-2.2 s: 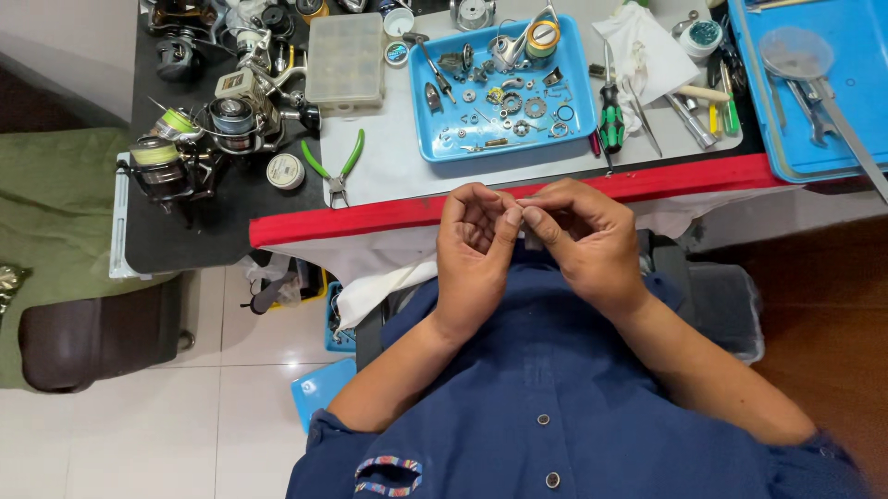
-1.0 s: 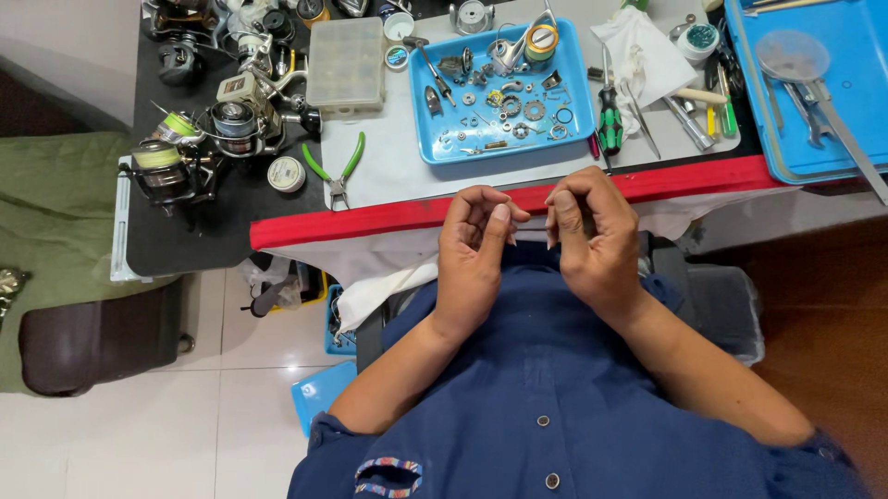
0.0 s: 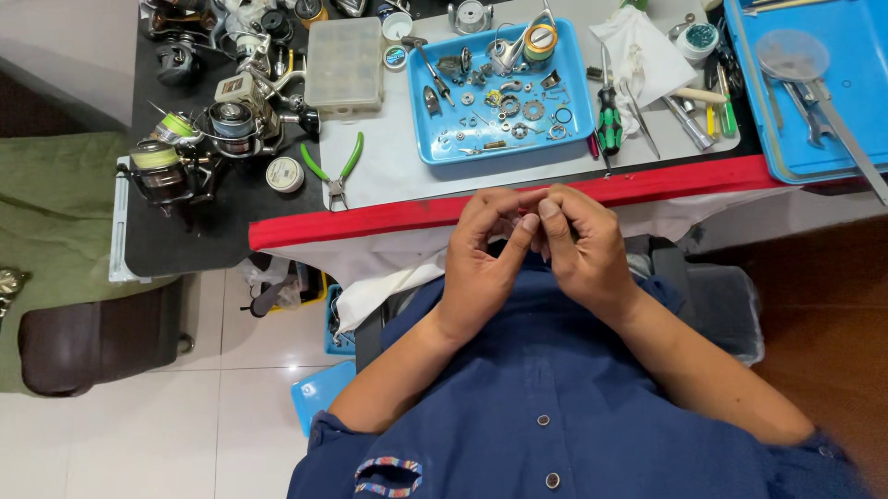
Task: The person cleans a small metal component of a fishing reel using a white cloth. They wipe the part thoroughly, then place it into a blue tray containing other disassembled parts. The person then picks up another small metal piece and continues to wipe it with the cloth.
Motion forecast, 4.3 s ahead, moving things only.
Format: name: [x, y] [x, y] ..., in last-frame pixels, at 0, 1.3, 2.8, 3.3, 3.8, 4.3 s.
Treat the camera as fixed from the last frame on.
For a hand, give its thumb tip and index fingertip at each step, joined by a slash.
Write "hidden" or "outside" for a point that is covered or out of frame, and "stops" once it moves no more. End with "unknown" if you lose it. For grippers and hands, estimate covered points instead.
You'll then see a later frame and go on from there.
small dark metal reel part: [572, 229] [576, 228] [539, 213] stops
left hand: [534, 217]/[535, 188] [529, 214]/[531, 203] [498, 196]/[507, 202] [512, 200]/[516, 190] [512, 201]/[507, 181] [514, 204]/[511, 184]
right hand: [544, 195]/[536, 237] [530, 203]/[538, 227] [545, 201]/[531, 202] stops

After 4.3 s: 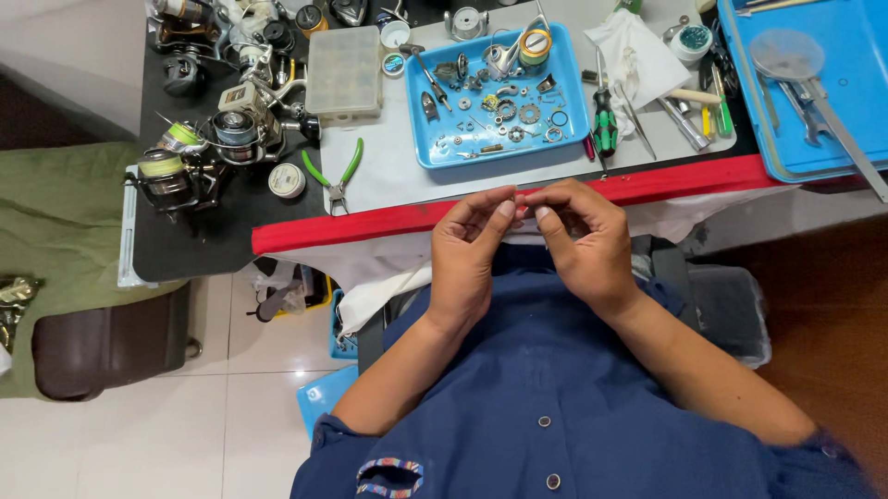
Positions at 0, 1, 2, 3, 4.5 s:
left hand: [512, 205]/[508, 186] [517, 208]/[513, 185] [520, 210]/[517, 192] [528, 211]/[524, 192] [523, 213]/[493, 169]
right hand: [535, 201]/[523, 200] [537, 201]/[524, 202] [537, 203]/[526, 203] [535, 204]/[524, 203] [541, 199]/[538, 187]

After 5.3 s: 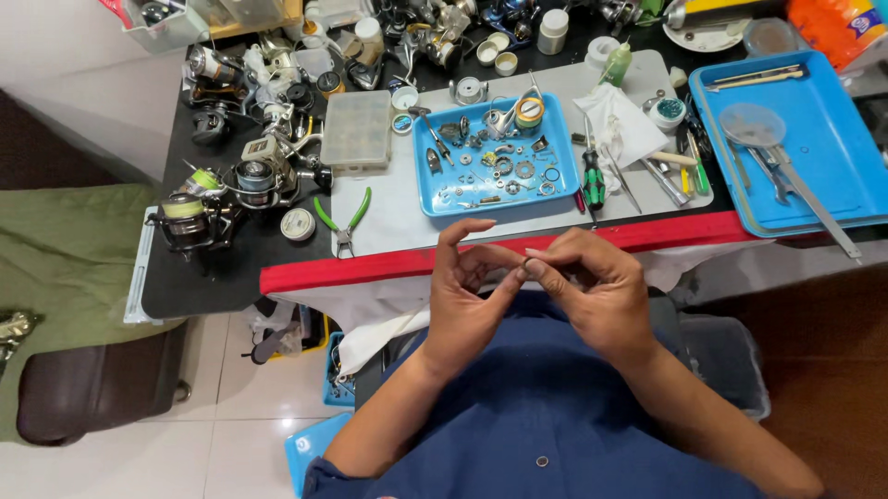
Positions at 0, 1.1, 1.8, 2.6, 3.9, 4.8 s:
small dark metal reel part: [530, 263] [524, 265] [526, 87] [493, 59] [497, 66] [489, 64]
left hand: [529, 274]/[490, 221] [524, 273]/[489, 228] [493, 102]/[485, 77] [473, 76]/[474, 66] [474, 76]/[468, 61] [483, 81]/[480, 76]
right hand: [526, 262]/[532, 263] [526, 260]/[529, 264] [531, 85]/[531, 82] [497, 52]/[494, 46] [501, 41]/[494, 41] [492, 57]/[493, 49]

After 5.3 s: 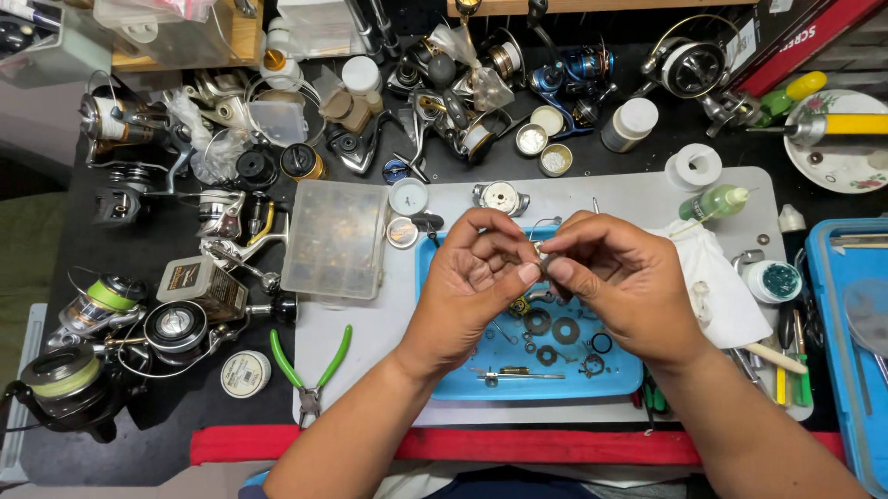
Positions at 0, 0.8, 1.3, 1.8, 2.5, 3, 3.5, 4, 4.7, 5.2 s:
small dark metal reel part: [549, 269] [547, 267] [547, 261] [548, 269] [548, 271] [548, 275] [551, 274] [551, 276] [559, 265] [581, 278]
tiny silver metal pin: [540, 255] hidden hidden hidden hidden hidden hidden hidden hidden [553, 275]
left hand: [538, 268]/[519, 231] [540, 272]/[508, 229] [539, 274]/[508, 231] [548, 280]/[513, 235] [544, 278]/[513, 232] [547, 281]/[514, 230] [558, 294]/[523, 238] [562, 298]/[525, 242] [554, 289]/[521, 231] [547, 281]/[526, 228]
right hand: [553, 262]/[548, 248] [546, 255]/[544, 249] [548, 247]/[548, 246] [549, 256]/[551, 259] [549, 254]/[553, 256] [544, 257]/[548, 262] [554, 254]/[553, 260] [552, 257]/[554, 262] [561, 254]/[560, 249] [588, 240]/[588, 239]

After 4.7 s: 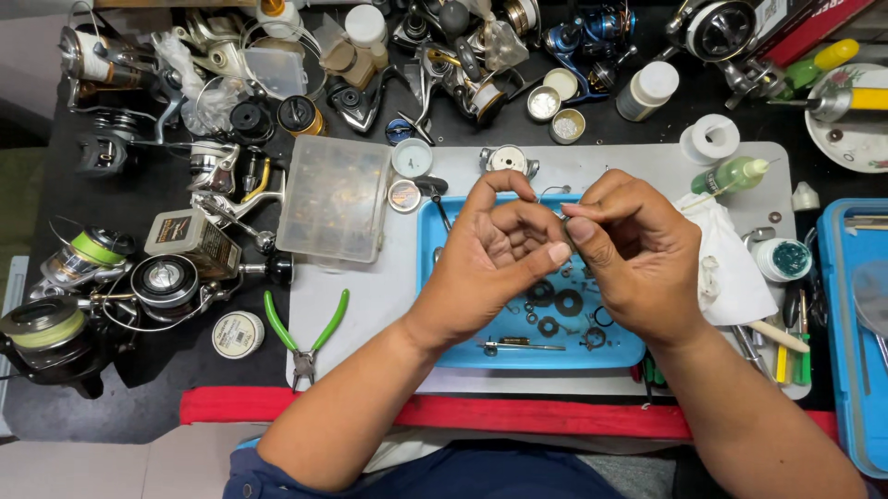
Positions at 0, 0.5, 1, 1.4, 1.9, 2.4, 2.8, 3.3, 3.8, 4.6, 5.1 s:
small dark metal reel part: [570, 227] [594, 241] [587, 240] [580, 242] [567, 244] [564, 233] [562, 240] [562, 240] [560, 237] [571, 233] [563, 238]
tiny silver metal pin: hidden [564, 238] [553, 232] [553, 227] [556, 225] [557, 216] hidden hidden hidden [562, 225] [558, 221]
left hand: [564, 252]/[533, 191] [557, 243]/[538, 189] [546, 236]/[558, 219] [546, 231]/[555, 215] [549, 232]/[548, 210] [557, 247]/[523, 191] [564, 252]/[527, 198] [557, 252]/[524, 199] [555, 247]/[520, 197] [555, 239]/[519, 193] [559, 250]/[526, 200]
right hand: [573, 215]/[572, 211] [603, 201]/[602, 200] [595, 204]/[599, 200] [590, 210]/[596, 205] [571, 221]/[573, 220] [567, 220]/[568, 223] [564, 223]/[569, 231] [566, 224]/[571, 232] [566, 223]/[571, 231] [582, 217]/[582, 221] [567, 222]/[570, 225]

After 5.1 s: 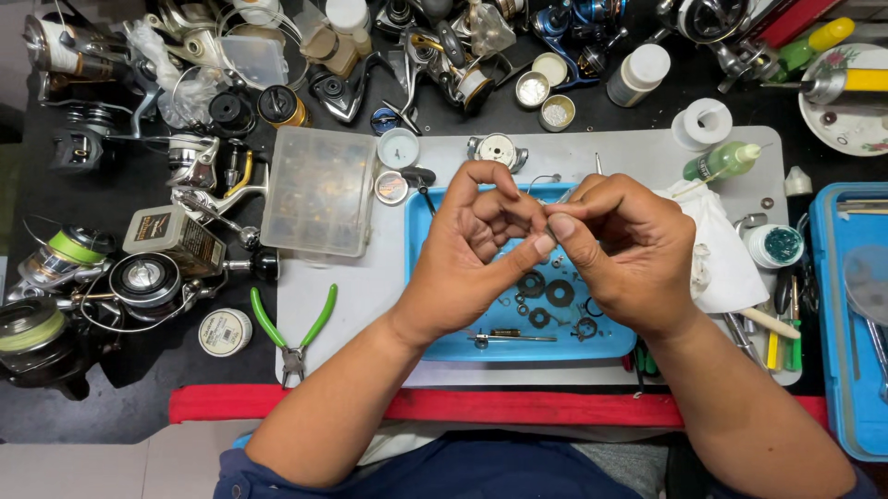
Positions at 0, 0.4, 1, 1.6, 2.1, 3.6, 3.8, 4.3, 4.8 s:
left hand: [547, 242]/[513, 192] [542, 238]/[505, 187] [542, 238]/[508, 189] [557, 249]/[524, 198] [532, 216]/[537, 200] [542, 230]/[510, 187] [545, 234]/[514, 192] stops
right hand: [555, 213]/[558, 217] [554, 216]/[563, 218] [555, 216]/[564, 217] [559, 209]/[566, 214] [574, 191]/[577, 187] [550, 207]/[555, 205] [551, 208]/[557, 208] stops

